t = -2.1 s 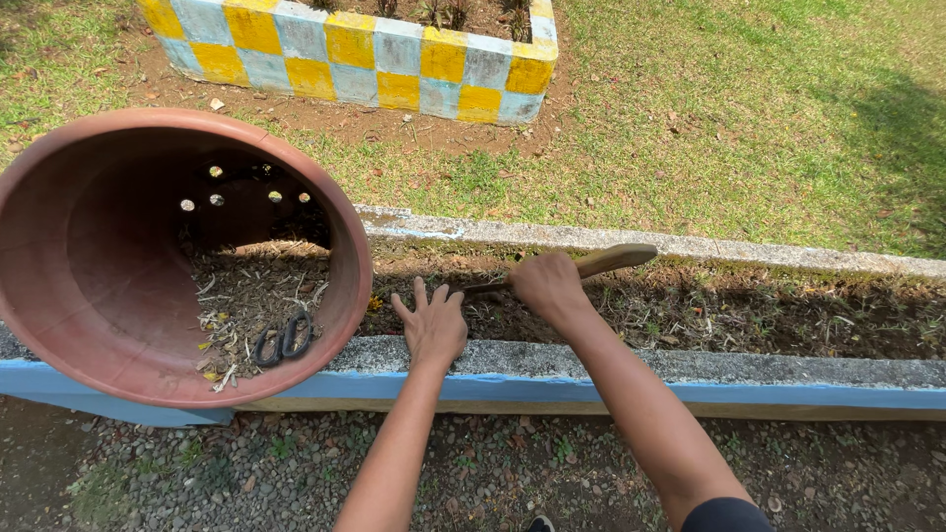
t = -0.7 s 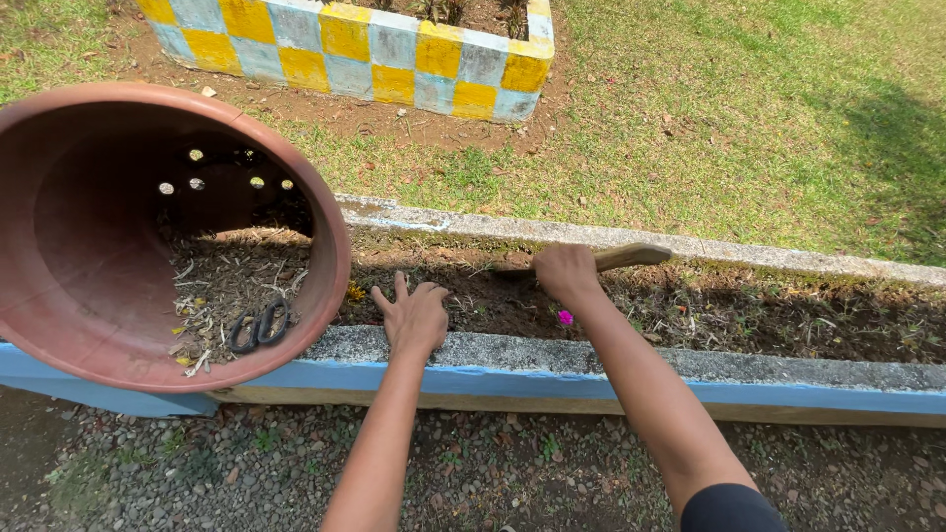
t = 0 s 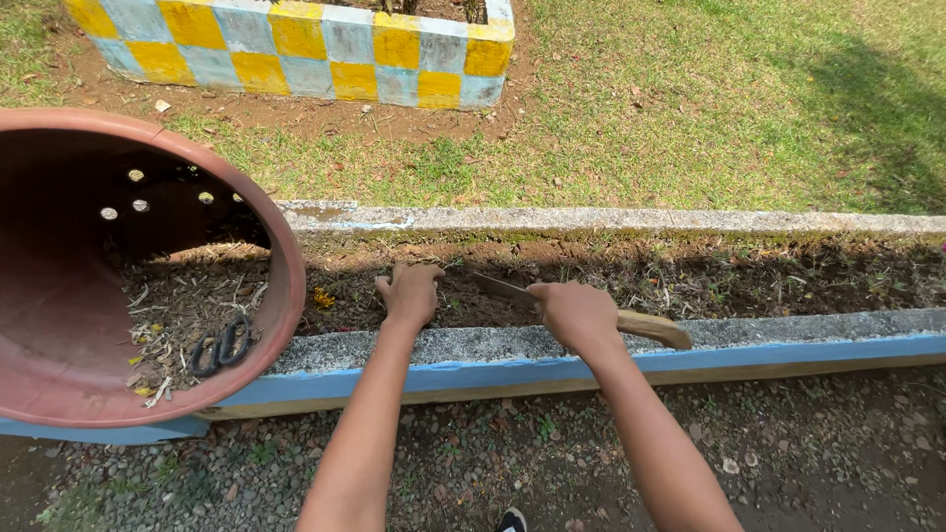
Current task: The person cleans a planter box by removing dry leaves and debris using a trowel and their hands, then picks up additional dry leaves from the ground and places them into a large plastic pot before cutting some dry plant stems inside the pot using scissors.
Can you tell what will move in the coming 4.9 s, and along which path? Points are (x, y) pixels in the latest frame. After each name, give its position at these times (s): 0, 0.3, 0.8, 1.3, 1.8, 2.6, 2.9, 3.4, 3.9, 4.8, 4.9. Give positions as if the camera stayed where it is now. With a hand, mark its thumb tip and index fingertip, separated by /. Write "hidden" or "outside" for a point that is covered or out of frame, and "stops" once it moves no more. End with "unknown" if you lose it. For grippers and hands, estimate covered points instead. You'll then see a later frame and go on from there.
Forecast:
machete-like garden knife with wooden handle: (581, 310) (574, 319) (575, 280) (532, 275) (495, 247) (522, 264) (507, 270) (562, 312) (533, 299) (503, 310) (503, 310)
left hand: (427, 286)/(441, 276) (422, 301)/(453, 290) (405, 295)/(418, 267) (400, 296)/(412, 261) (400, 299)/(414, 260) (401, 306)/(419, 265) (400, 309)/(420, 267) (403, 304)/(423, 268) (404, 311)/(427, 277) (262, 273)/(257, 255) (285, 291)/(267, 270)
right hand: (540, 305)/(528, 292) (538, 312)/(522, 309) (527, 283)/(520, 293) (488, 291)/(499, 302) (479, 267)/(492, 276) (490, 258)/(494, 271) (480, 268)/(481, 276) (533, 290)/(528, 272) (522, 285)/(544, 251) (370, 275)/(385, 227) (328, 269)/(341, 220)

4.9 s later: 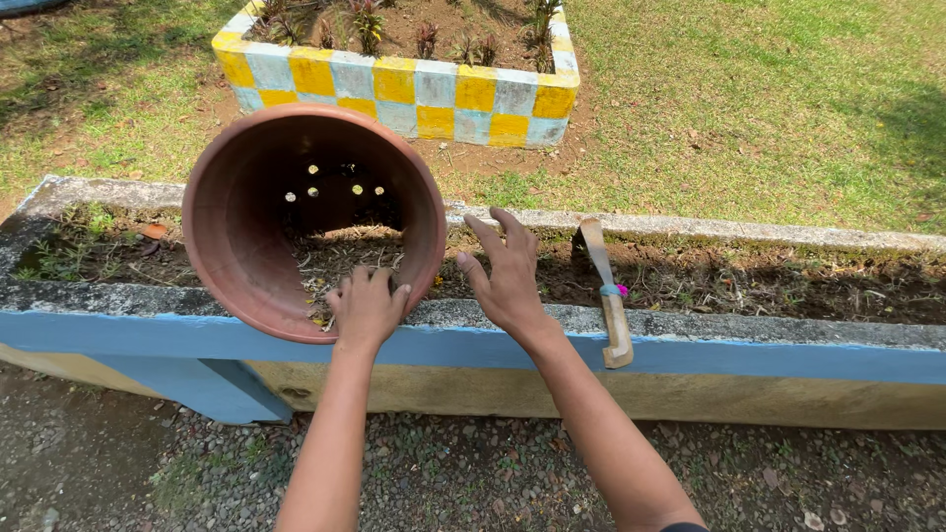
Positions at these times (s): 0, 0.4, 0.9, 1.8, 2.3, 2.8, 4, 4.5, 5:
black scissors: hidden hidden hidden (357, 306) hidden hidden (321, 266) stops
handful of dry plant debris and soil: hidden hidden hidden hidden (401, 264) (411, 245) (527, 261) (505, 258) hidden
left hand: (403, 289)/(387, 272) (352, 266)/(355, 258) (317, 246)/(320, 249) (363, 265)/(364, 263) (361, 286)/(362, 289) (362, 279)/(371, 267) (502, 301)/(517, 270) (483, 297)/(488, 259) (479, 290)/(485, 260)
right hand: (459, 257)/(469, 219) (398, 250)/(402, 223) (388, 252)/(408, 233) (392, 243)/(402, 220) (392, 302)/(394, 266) (407, 271)/(409, 246) (526, 270)/(527, 250) (497, 260)/(515, 260) (526, 262)/(539, 267)

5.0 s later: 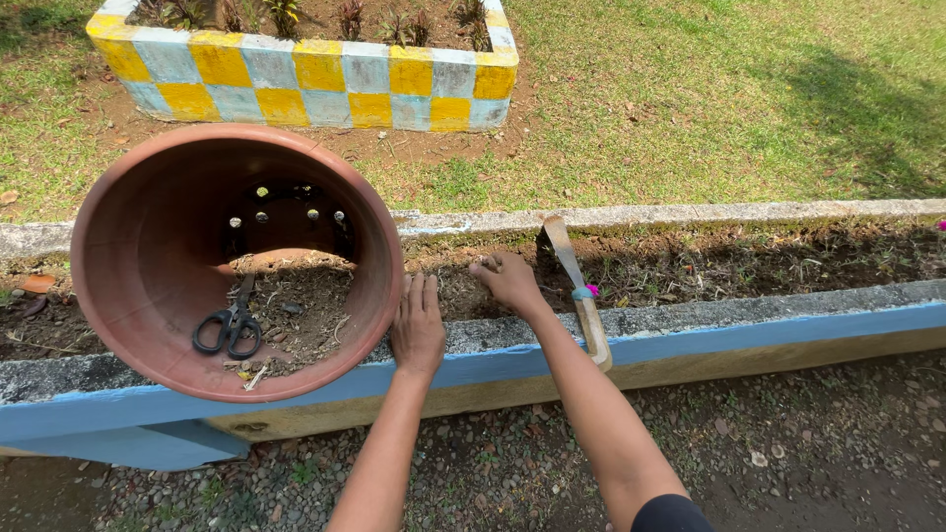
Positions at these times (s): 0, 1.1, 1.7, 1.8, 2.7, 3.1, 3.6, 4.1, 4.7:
handful of dry plant debris and soil: hidden hidden hidden hidden hidden hidden (338, 307) (332, 253) (537, 219)
left hand: (424, 306)/(428, 273) (475, 300)/(463, 276) (469, 317)/(474, 294) (445, 309)/(454, 284) (260, 328)/(249, 299) (287, 329)/(284, 318) (296, 325)/(296, 312) (322, 318)/(289, 268) (511, 312)/(491, 261)
right hand: (472, 270)/(487, 273) (499, 249)/(515, 261) (495, 259)/(496, 253) (492, 238)/(492, 229) (298, 334)/(305, 279) (326, 340)/(343, 286) (331, 336)/(332, 306) (336, 283)/(330, 252) (521, 224)/(537, 207)

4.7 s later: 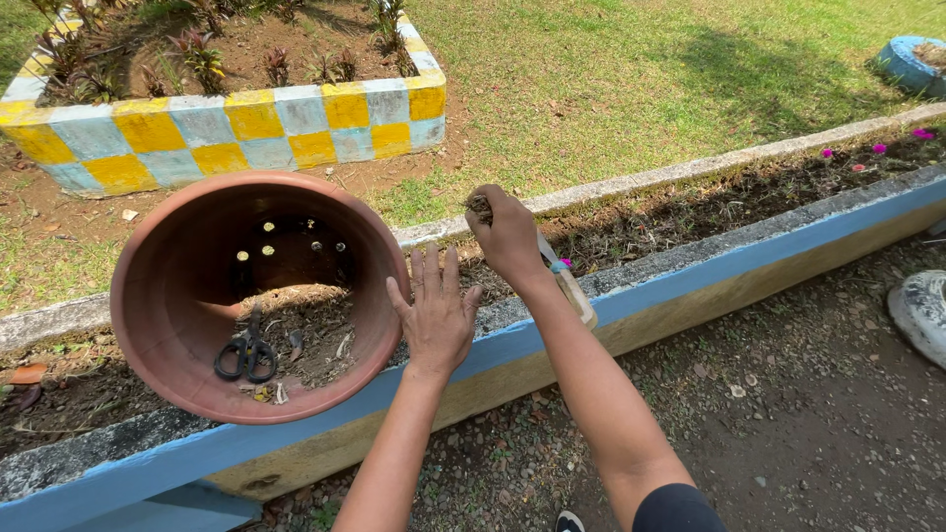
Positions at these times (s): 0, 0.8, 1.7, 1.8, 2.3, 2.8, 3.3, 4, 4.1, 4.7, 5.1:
machete-like garden knife with wooden handle: (557, 267) (512, 273) (490, 288) (492, 288) (494, 291) (499, 288) (498, 289) (471, 304) (472, 304) (473, 297) (478, 294)
handful of dry plant debris and soil: (479, 205) (524, 221) (502, 244) (503, 245) (547, 237) hidden hidden hidden hidden hidden hidden
left hand: (476, 289)/(450, 250) (516, 274)/(484, 251) (489, 287)/(460, 269) (492, 286)/(462, 269) (498, 290)/(469, 267) (500, 286)/(468, 263) (500, 290)/(469, 266) (471, 305)/(445, 283) (468, 305)/(441, 283) (472, 302)/(448, 281) (480, 301)/(455, 276)
right hand: (467, 213)/(476, 196) (520, 232)/(518, 221) (502, 241)/(503, 234) (508, 242)/(500, 237) (546, 207)/(546, 214) (527, 251)/(521, 246) (523, 275)/(516, 272) (496, 272)/(493, 266) (496, 275)/(489, 267) (493, 267)/(491, 269) (507, 252)/(499, 245)

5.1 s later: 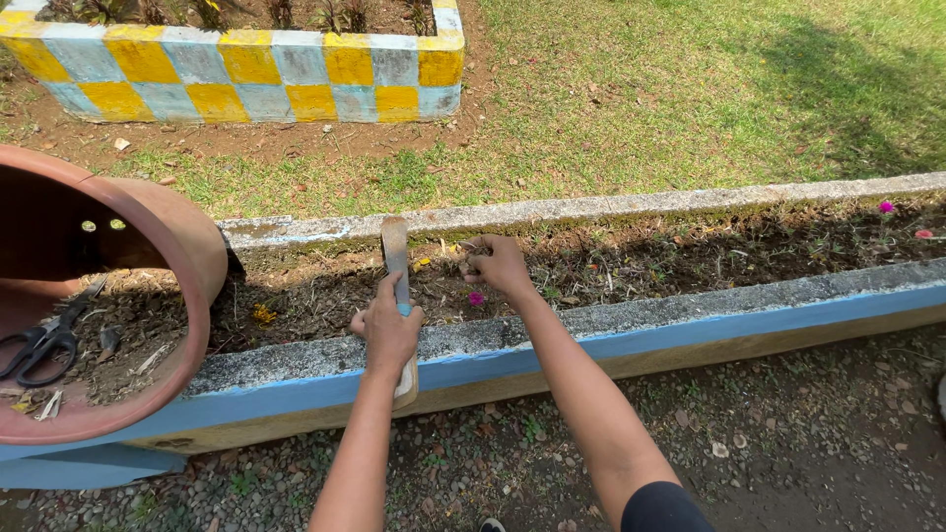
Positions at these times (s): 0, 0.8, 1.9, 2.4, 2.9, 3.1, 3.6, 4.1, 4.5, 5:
machete-like garden knife with wooden handle: (402, 309) (415, 297) (526, 294) (566, 291) (572, 276) (574, 280) (578, 271) (525, 288) (526, 300) (548, 275)
left hand: (417, 311)/(397, 275) (431, 297)/(399, 259) (418, 317)/(407, 286) (435, 277)/(432, 253) (459, 260)/(444, 260) (455, 277)/(454, 262) (470, 269)/(467, 267) (403, 274)/(394, 268) (406, 272)/(409, 289) (411, 263)/(412, 262)
right hand: (470, 257)/(465, 246) (455, 249)/(462, 258) (498, 286)/(495, 285) (529, 280)/(526, 273) (542, 269)/(536, 270) (536, 273)/(537, 272) (547, 267)/(542, 272) (493, 279)/(496, 289) (493, 286)/(494, 294) (508, 287)/(515, 289)

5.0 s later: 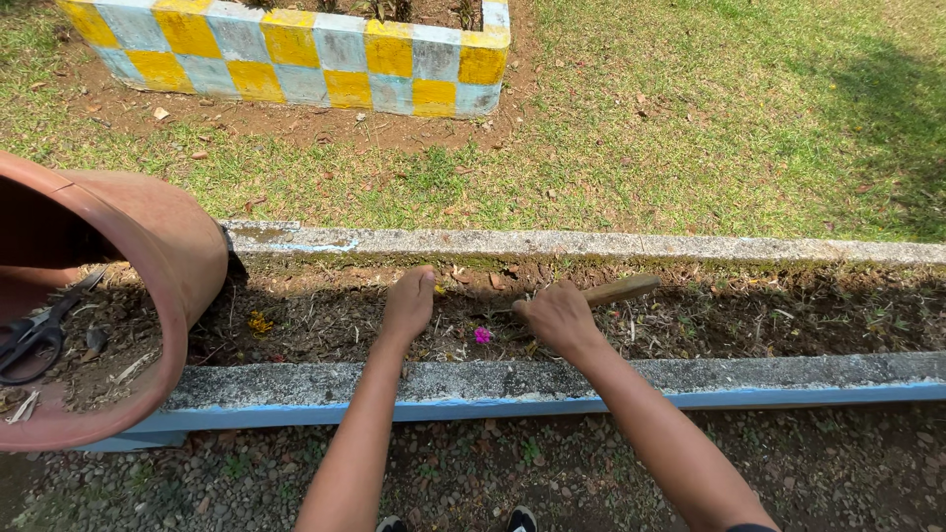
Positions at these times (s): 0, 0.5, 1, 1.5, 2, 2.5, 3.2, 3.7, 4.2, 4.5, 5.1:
machete-like garden knife with wooden handle: (572, 300) (537, 314) (507, 327) (516, 329) (525, 329) (552, 327) (545, 343) (523, 297) (535, 282) (544, 276) (564, 273)
left hand: (430, 273)/(431, 271) (410, 279)/(414, 272) (381, 284)/(392, 285) (400, 284)/(409, 284) (424, 286)/(430, 289) (440, 288)/(442, 262) (430, 315)/(428, 316) (439, 324)/(436, 324) (437, 331)/(439, 311) (450, 335)/(434, 318) (443, 321)/(441, 316)
right hand: (529, 308)/(535, 310) (508, 304)/(500, 306) (479, 316)/(477, 319) (478, 315)/(469, 301) (487, 322)/(488, 332) (525, 315)/(522, 310) (504, 326)/(489, 314) (487, 306)/(502, 323) (488, 287)/(499, 302) (508, 282)/(515, 285) (528, 285)/(531, 283)

